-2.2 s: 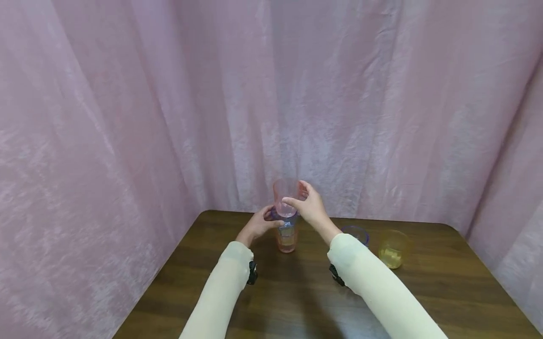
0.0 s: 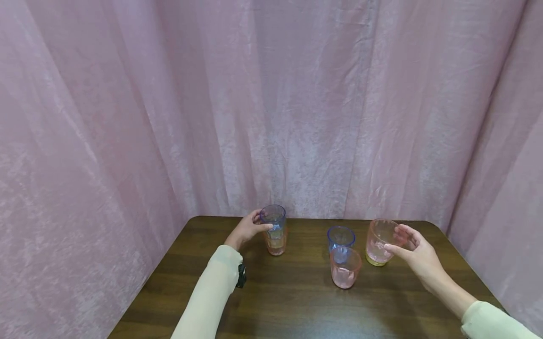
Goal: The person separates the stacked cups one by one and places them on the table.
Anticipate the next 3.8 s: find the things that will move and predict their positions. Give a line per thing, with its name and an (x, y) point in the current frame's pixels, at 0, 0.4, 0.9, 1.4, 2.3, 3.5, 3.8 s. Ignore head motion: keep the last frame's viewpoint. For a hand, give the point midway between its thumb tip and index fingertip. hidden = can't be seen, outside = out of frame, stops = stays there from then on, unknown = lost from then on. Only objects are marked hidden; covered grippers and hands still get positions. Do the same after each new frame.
pink translucent cup: (382, 241) (383, 256) (384, 267) (385, 271) stops
right hand: (389, 233) (389, 250) (389, 260) (387, 263) (389, 266) (392, 243) (385, 231)

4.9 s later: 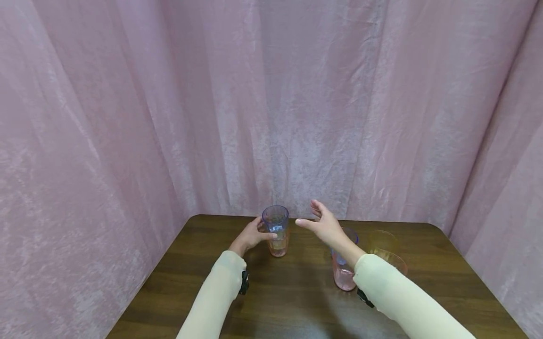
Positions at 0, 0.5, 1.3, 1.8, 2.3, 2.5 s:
blue translucent cup: (276, 220) (276, 220) (276, 220) (278, 217) (285, 207) (293, 205)
right hand: (302, 210) (288, 216) (277, 216) (278, 210) (287, 200) (295, 199)

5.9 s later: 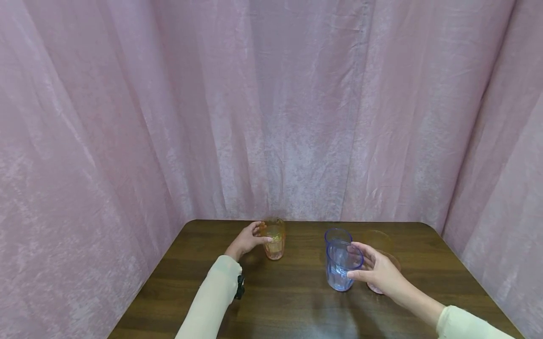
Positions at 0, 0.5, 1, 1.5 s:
blue translucent cup: (344, 266) (345, 278) (346, 289) (349, 297)
right hand: (348, 256) (349, 267) (350, 279) (350, 290)

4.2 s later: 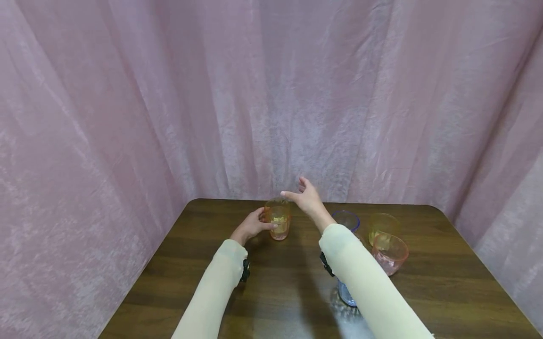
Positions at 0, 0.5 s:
right hand: (289, 184) (282, 200)

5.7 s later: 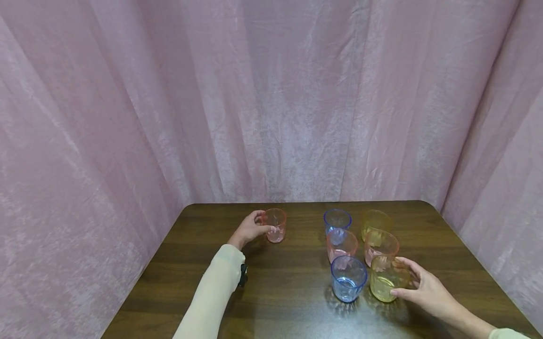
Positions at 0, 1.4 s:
pink translucent cup: (274, 226) (294, 241)
left hand: (267, 219) (285, 234)

